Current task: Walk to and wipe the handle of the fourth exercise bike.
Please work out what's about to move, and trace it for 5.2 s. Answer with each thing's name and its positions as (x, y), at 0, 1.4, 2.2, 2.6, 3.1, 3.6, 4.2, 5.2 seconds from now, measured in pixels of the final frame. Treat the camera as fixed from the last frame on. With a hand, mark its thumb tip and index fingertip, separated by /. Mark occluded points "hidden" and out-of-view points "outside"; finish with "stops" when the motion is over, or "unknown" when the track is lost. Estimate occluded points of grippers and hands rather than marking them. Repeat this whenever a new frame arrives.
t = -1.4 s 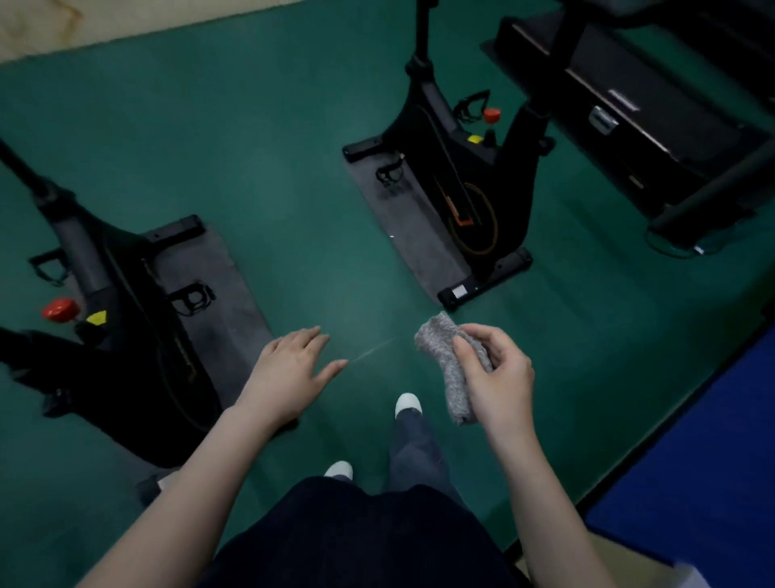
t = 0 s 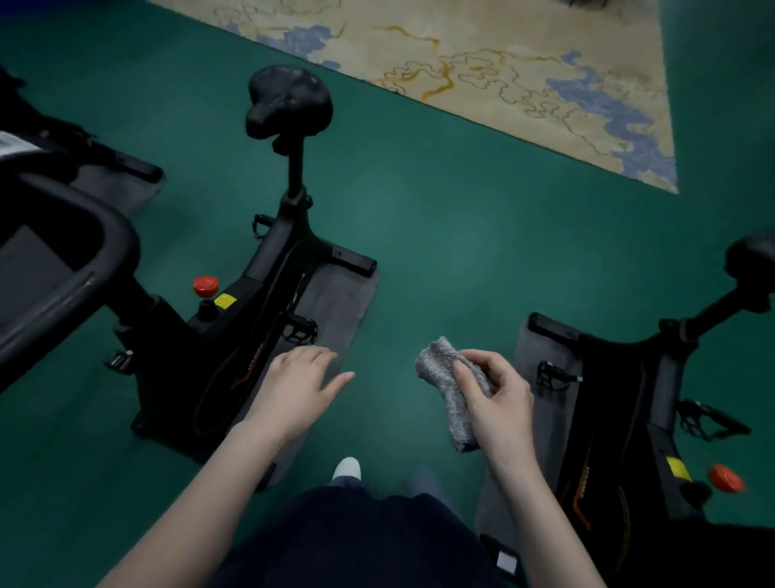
gray cleaning cloth: (451, 388) (190, 225) outside outside outside outside outside outside
left hand: (350, 371)/(336, 347) (193, 392)/(142, 417) (30, 416)/outside outside outside outside outside outside
right hand: (456, 363)/(454, 360) (168, 206)/(154, 203) outside outside outside outside outside outside

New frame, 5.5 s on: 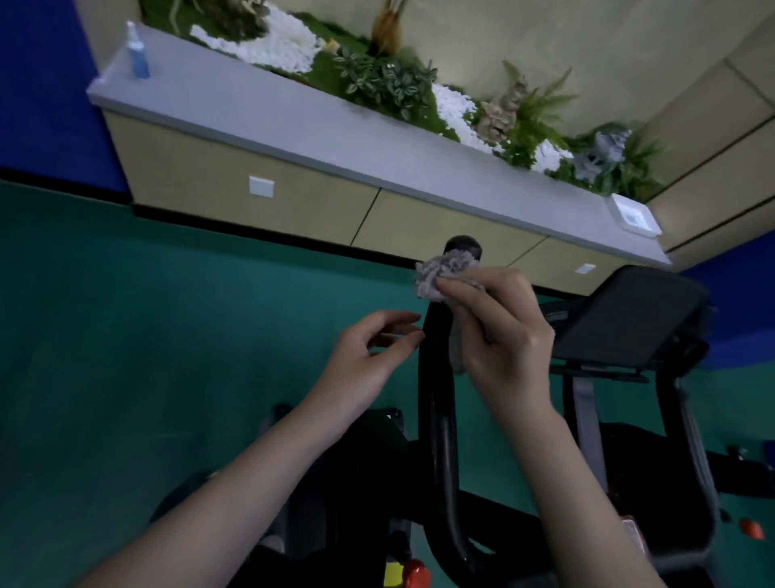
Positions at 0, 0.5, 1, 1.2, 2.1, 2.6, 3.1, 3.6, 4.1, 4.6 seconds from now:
gray cleaning cloth: (446, 286) (437, 299) (410, 295) (409, 279) (472, 254) (487, 261) (486, 287) (467, 307) (466, 327) (469, 324)
left hand: (421, 331)/(427, 317) (430, 340)/(433, 330) (434, 341)/(428, 326) (438, 352)/(429, 331) (435, 345)/(431, 327) (437, 352)/(430, 332) (439, 353)/(433, 334) (435, 355)/(431, 326) (436, 350)/(436, 334) (432, 355)/(431, 335)
right hand: (461, 290)/(449, 280) (437, 289)/(427, 280) (417, 288)/(401, 288) (419, 269)/(400, 268) (479, 230)/(472, 221) (473, 237)/(470, 231) (484, 265)/(450, 250) (486, 290)/(476, 255) (466, 317)/(459, 278) (465, 311)/(455, 264)

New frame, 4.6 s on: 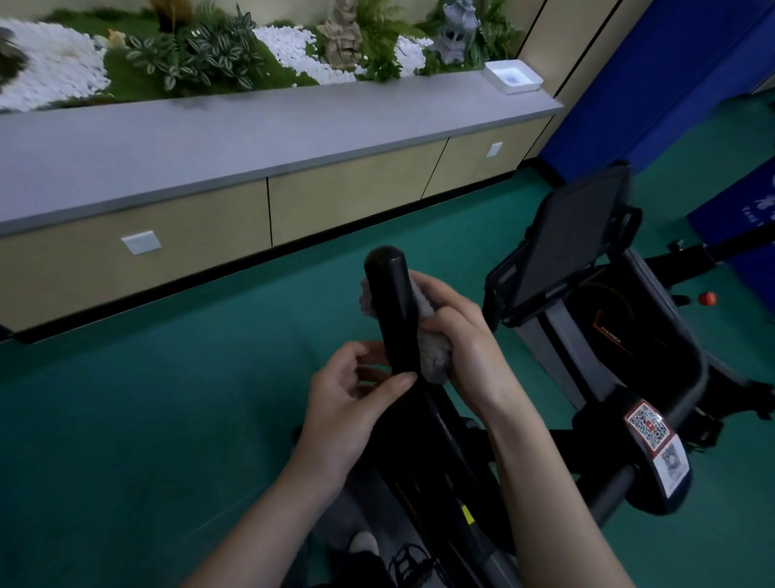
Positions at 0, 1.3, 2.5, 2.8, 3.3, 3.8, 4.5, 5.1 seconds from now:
gray cleaning cloth: (430, 333) (430, 373) (436, 393) (431, 390) (446, 392) (451, 389) (432, 378) (431, 394)
left hand: (411, 376)/(399, 358) (396, 310)/(390, 268) (419, 286)/(408, 298) (416, 283)/(406, 297) (418, 278)/(407, 292) (420, 282)/(409, 296) (413, 282)/(405, 295) (415, 288)/(408, 296)
right hand: (419, 322)/(384, 280) (433, 361)/(428, 335) (444, 382)/(444, 364) (441, 352)/(431, 334) (450, 381)/(451, 372) (464, 401)/(474, 390) (432, 391)/(444, 380) (427, 406)/(442, 397)

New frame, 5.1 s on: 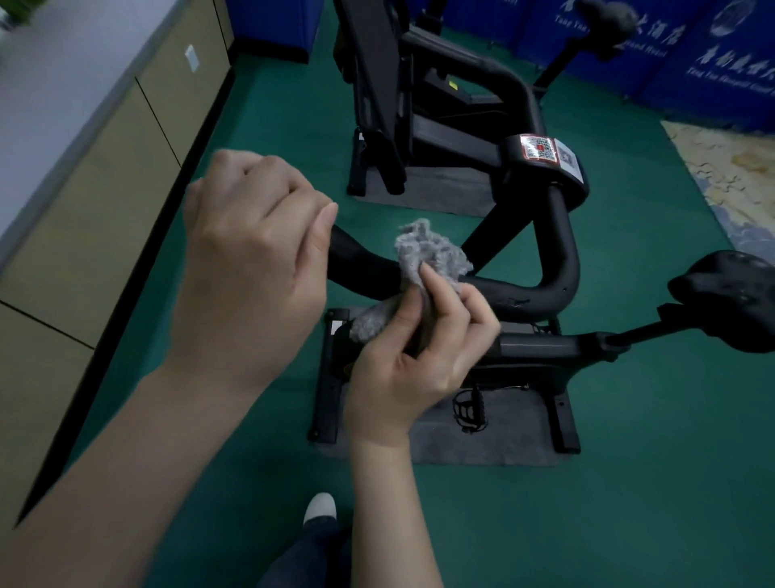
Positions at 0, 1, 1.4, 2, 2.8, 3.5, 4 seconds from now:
gray cleaning cloth: (418, 274) (441, 267) (450, 273) (447, 269) (474, 363) (359, 349) (362, 357)
left hand: (313, 197)/(310, 216) (368, 232)/(354, 249) (362, 230)/(351, 249) stops
right hand: (425, 286)/(427, 266) (442, 231)/(428, 237) (406, 241)/(397, 245) (394, 258)/(387, 268) (493, 360)/(495, 345) (362, 316)/(373, 298) (370, 321)/(384, 305)

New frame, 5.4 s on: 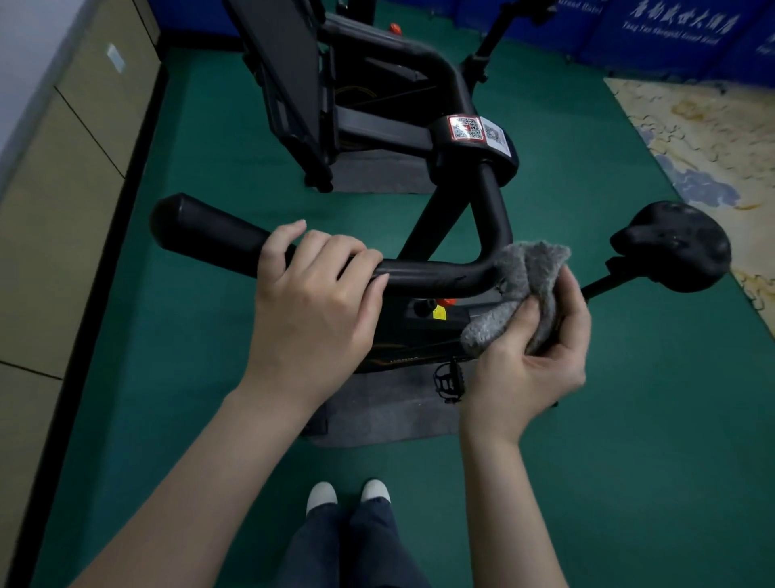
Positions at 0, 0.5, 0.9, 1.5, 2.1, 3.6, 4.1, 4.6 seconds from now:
gray cleaning cloth: (521, 289) (457, 269) (444, 268) (446, 259) (452, 258) hidden hidden (380, 312)
right hand: (527, 302)/(554, 275) (460, 278)/(471, 257) (454, 277)/(465, 257) (459, 256)/(459, 237) (415, 244)/(413, 244) unknown

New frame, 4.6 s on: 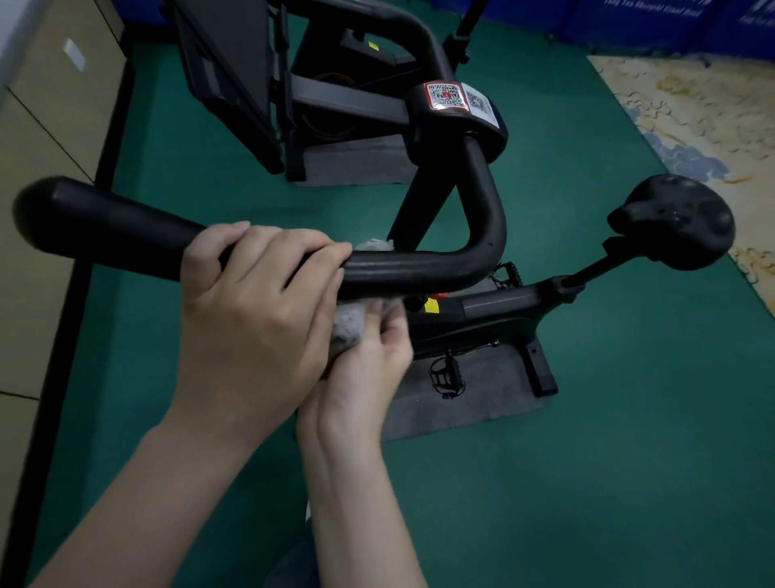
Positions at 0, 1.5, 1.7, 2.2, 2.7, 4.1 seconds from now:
gray cleaning cloth: (358, 313) (510, 282) (470, 243) (505, 222) (516, 230) (509, 194)
left hand: (326, 257)/(333, 245) (412, 251)/(392, 245) (413, 249)/(394, 248) (411, 247)/(394, 250) (433, 248)/(411, 246) (436, 236)/(418, 246)
right hand: (375, 301)/(377, 283) (517, 283)/(525, 264) (490, 265)/(487, 226) (519, 220)/(511, 196) (526, 230)/(535, 196) (514, 196)/(519, 182)

